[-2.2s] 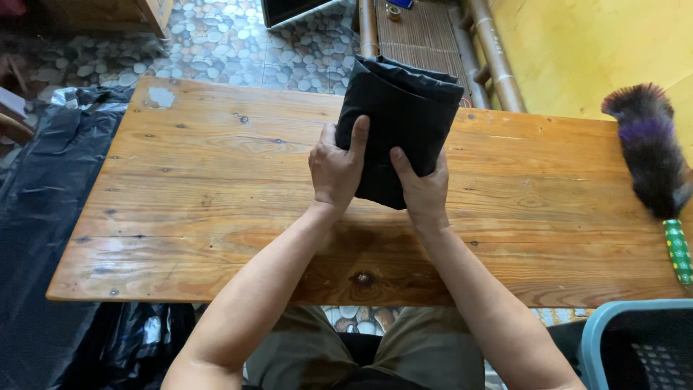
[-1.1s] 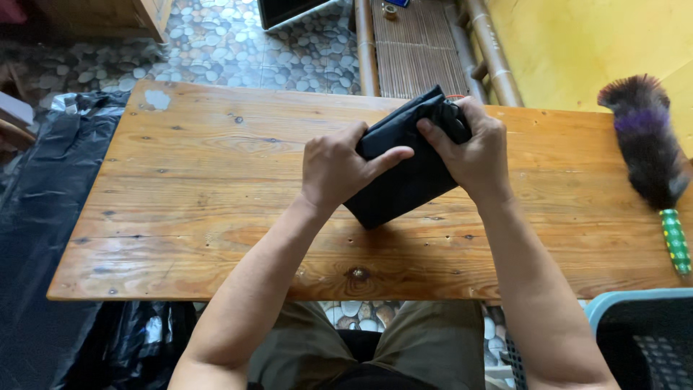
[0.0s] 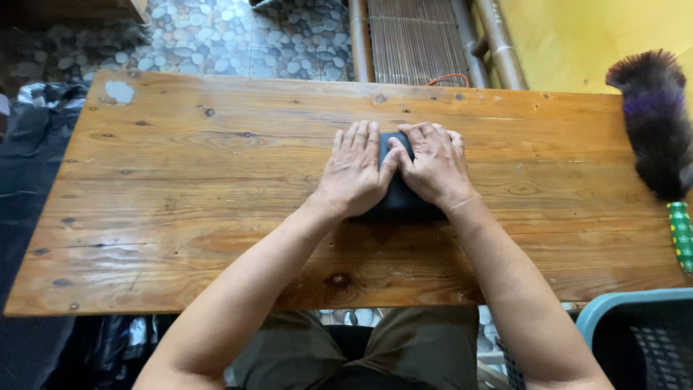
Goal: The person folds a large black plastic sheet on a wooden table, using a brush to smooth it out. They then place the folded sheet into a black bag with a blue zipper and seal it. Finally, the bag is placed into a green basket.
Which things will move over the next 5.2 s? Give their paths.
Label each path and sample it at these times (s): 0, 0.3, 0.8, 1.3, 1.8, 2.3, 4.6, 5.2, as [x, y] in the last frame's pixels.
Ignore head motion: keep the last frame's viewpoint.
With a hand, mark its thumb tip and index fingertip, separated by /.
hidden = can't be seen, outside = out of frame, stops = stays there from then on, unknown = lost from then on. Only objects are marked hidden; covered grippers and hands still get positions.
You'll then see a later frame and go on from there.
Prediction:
left hand: [402, 153]/[375, 130] [399, 156]/[373, 132] [363, 132]/[341, 141] [364, 131]/[355, 146] [360, 121]/[358, 134] [364, 119]/[358, 125] outside outside
right hand: [395, 146]/[399, 130] [394, 139]/[396, 131] [401, 140]/[404, 127] [396, 143]/[413, 127] [381, 130]/[401, 131] [376, 130]/[397, 137] unknown

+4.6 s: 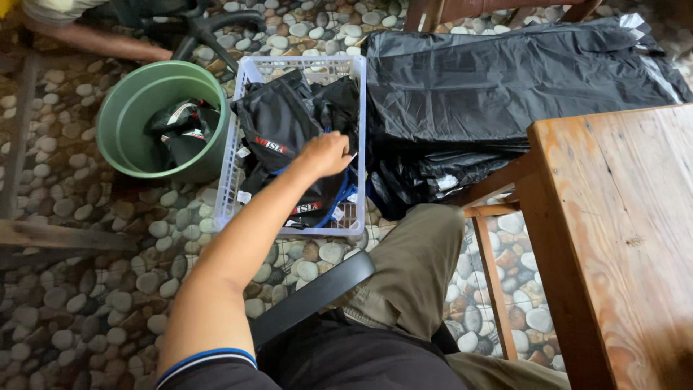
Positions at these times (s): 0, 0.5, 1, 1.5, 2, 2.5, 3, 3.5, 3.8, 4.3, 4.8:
black bag with blue zipper and white label stripe: [336, 114] [335, 112] [334, 97] [429, 61] outside outside outside outside outside outside outside
left hand: [350, 159]/[343, 153] [352, 150]/[348, 147] [318, 95]/[325, 100] [398, 35]/[411, 24] outside outside outside outside outside outside outside

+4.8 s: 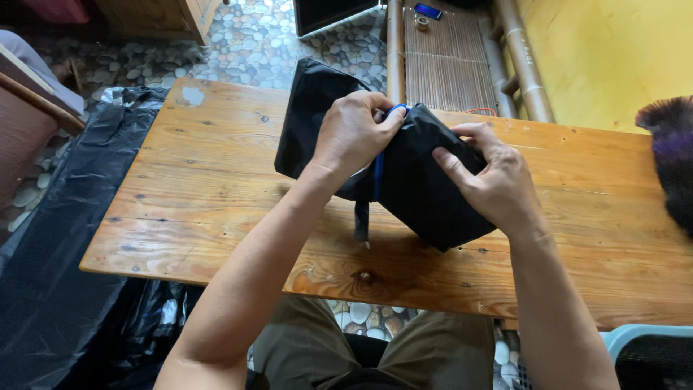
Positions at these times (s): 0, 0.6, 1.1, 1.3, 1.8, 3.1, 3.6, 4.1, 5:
folded black plastic sheet: [435, 179] [420, 185] [424, 194] [429, 195] [421, 183] hidden hidden hidden hidden
black bag with blue zipper and white label stripe: [334, 132] [332, 123] [328, 109] [348, 93] [395, 79] [423, 154] [424, 164] [419, 158] [414, 141]
left hand: [401, 109]/[400, 109] [392, 113]/[396, 111] [417, 140]/[417, 130] [445, 151]/[444, 119] [389, 148]/[376, 138] [400, 202]/[382, 152] [396, 195]/[381, 163] [399, 181]/[377, 164] [438, 185]/[445, 221]
right hand: [438, 154]/[447, 132] [422, 164]/[422, 137] [424, 161]/[433, 105] [435, 153]/[435, 110] [459, 140]/[479, 116] [430, 204]/[440, 181] [422, 199]/[434, 184] [423, 189]/[436, 180] [448, 132]/[466, 99]

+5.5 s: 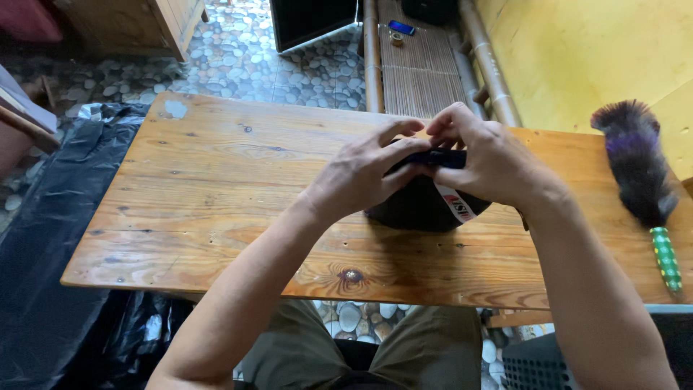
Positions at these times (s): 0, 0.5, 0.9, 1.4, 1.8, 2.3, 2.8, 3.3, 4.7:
black bag with blue zipper and white label stripe: [424, 191] [423, 188] [421, 186] [422, 185] [422, 184] [425, 184] [428, 184] [415, 235] [408, 207]
left hand: [419, 168]/[431, 144] [419, 167]/[411, 164] [421, 159]/[407, 162] [422, 164]/[426, 142] [422, 161]/[412, 154] [420, 154]/[405, 159] [420, 151]/[407, 156] [406, 175]/[401, 177] [421, 167]/[422, 150]
right hand: [422, 174]/[430, 135] [452, 180]/[446, 160] [450, 180]/[445, 156] [448, 180]/[452, 174] [449, 177]/[442, 164] [474, 175]/[470, 160] [472, 164]/[467, 162] [449, 188]/[450, 183] [430, 181]/[442, 164]

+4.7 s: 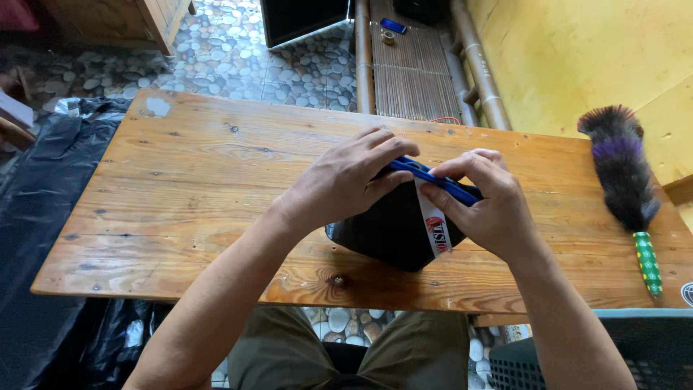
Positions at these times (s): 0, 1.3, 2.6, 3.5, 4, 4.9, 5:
black bag with blue zipper and white label stripe: [398, 217] [395, 233] [372, 215] stops
left hand: [412, 176]/[414, 159] [413, 186]/[429, 145] [420, 205]/[415, 182] stops
right hand: [422, 189]/[434, 173] [431, 197]/[434, 150] [425, 200]/[424, 203] [414, 175]/[416, 173] [426, 189]/[426, 188] [441, 235]/[439, 232] [443, 238]/[441, 236]

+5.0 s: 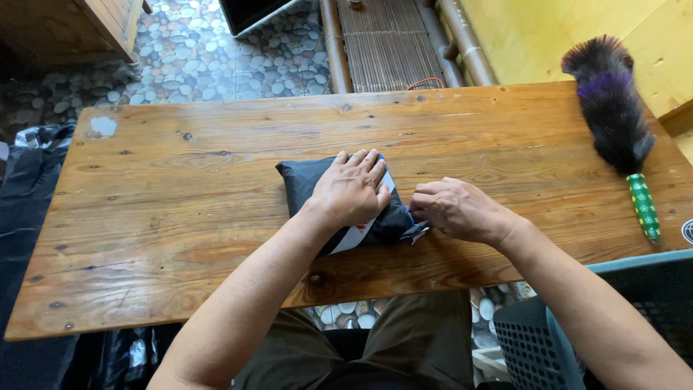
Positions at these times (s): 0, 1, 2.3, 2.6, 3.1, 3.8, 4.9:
left hand: [389, 186]/[382, 163] [389, 186]/[384, 162] [401, 208]/[385, 162] [402, 207]/[385, 161] [403, 206]/[384, 161] [409, 219]/[384, 161] [334, 185]/[317, 155]
right hand: [420, 215]/[417, 212] [409, 216]/[413, 202] [413, 216]/[417, 211] [425, 231]/[423, 222] [406, 231]/[413, 214] [414, 226]/[419, 220] [341, 204]/[354, 164]

